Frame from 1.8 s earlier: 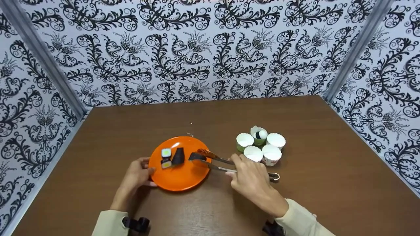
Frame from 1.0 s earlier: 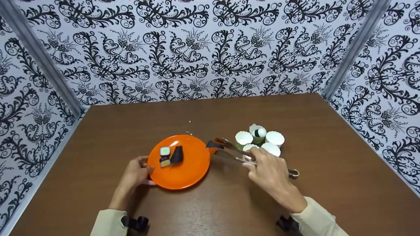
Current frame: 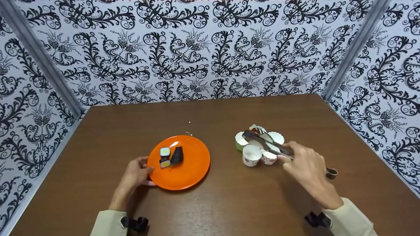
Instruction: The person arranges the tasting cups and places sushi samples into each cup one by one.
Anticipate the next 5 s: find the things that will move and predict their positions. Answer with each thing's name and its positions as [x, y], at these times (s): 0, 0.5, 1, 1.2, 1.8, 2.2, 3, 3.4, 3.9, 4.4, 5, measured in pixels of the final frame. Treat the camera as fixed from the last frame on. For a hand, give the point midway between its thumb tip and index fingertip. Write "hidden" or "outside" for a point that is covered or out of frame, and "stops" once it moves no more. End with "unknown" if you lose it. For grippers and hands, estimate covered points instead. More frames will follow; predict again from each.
metal serving tongs: [285, 151] [297, 150] [306, 151] [308, 149] [309, 149] [308, 148] [308, 147] [304, 148] [296, 149] [285, 152] [268, 154]
dark oblong sushi piece: [249, 134] [262, 133] [271, 133] [274, 134] [275, 136] [276, 137] [274, 141] stops
right hand: [283, 152] [294, 150] [303, 149] [305, 149] [309, 152] [304, 151] [305, 152] [299, 151] [294, 154] [281, 150] [263, 154]

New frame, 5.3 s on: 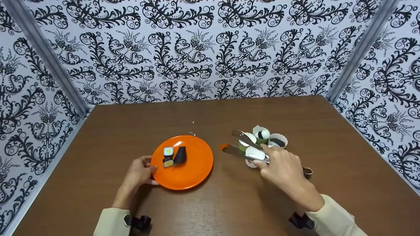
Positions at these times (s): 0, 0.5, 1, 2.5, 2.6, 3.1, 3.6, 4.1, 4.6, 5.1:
metal serving tongs: [264, 155] [254, 156] [239, 158] [214, 161] [212, 161] [209, 164] [208, 164] [207, 165] [208, 164] [210, 164]
right hand: [259, 155] [249, 157] [236, 159] [212, 165] [211, 167] [207, 170] [206, 171] [206, 172] [207, 171] [210, 170]

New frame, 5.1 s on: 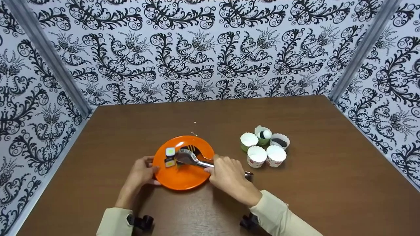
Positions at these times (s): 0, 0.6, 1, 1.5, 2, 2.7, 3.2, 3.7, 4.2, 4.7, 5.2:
metal serving tongs: [212, 164] [219, 162] [227, 161] [243, 158] [253, 161] [275, 159] [290, 157] [302, 156] [315, 155] [317, 156] [317, 158]
cone-shaped seaweed sushi roll: [184, 155] [189, 154] [196, 152] [210, 147] [220, 148] [241, 145] [254, 143] [264, 143] [275, 146] [278, 148] [278, 151]
right hand: [211, 170] [219, 167] [227, 166] [240, 160] [250, 164] [270, 162] [285, 156] [296, 157] [307, 156] [308, 159] [308, 160]

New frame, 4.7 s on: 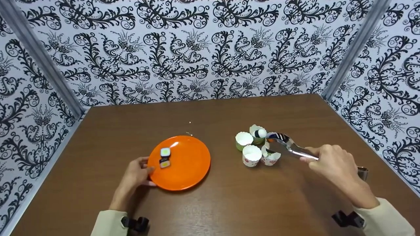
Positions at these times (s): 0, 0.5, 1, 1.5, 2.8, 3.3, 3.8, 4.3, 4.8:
metal serving tongs: [311, 154] [311, 156] [310, 161] [309, 162] [298, 160] [283, 164] [262, 164] [244, 162] [220, 165]
right hand: [303, 157] [302, 158] [301, 162] [301, 164] [290, 158] [273, 162] [254, 163] [237, 163] [216, 166]

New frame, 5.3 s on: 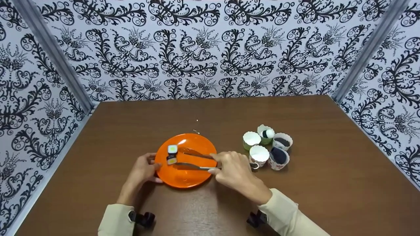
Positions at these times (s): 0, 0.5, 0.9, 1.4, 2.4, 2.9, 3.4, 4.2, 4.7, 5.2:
metal serving tongs: [215, 163] [207, 161] [204, 160] [203, 162] [205, 160] [207, 161] [214, 158] [234, 155] [243, 156] [256, 156]
yellow-centered maki sushi piece: [172, 160] [172, 160] [172, 160] [172, 160] [175, 158] [176, 157] [182, 152] [201, 146] [207, 146] [219, 145]
right hand: [210, 164] [202, 162] [200, 161] [201, 165] [205, 163] [206, 165] [212, 162] [230, 158] [238, 158] [251, 160]

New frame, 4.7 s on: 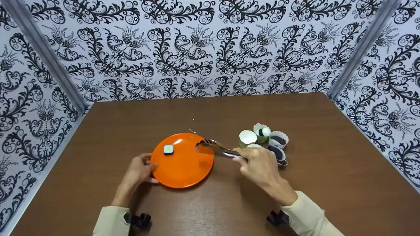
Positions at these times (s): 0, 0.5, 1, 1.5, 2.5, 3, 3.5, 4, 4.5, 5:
metal serving tongs: [240, 155] [252, 155] [265, 155] [278, 154] [295, 161] [297, 163] [296, 163] [289, 165] [275, 167] [259, 163]
yellow-centered maki sushi piece: [203, 146] [215, 144] [229, 141] [242, 139] [258, 145] [260, 148] [255, 156] stops
right hand: [235, 157] [247, 158] [261, 155] [273, 154] [289, 160] [290, 162] [290, 161] [283, 163] [269, 165] [253, 163]

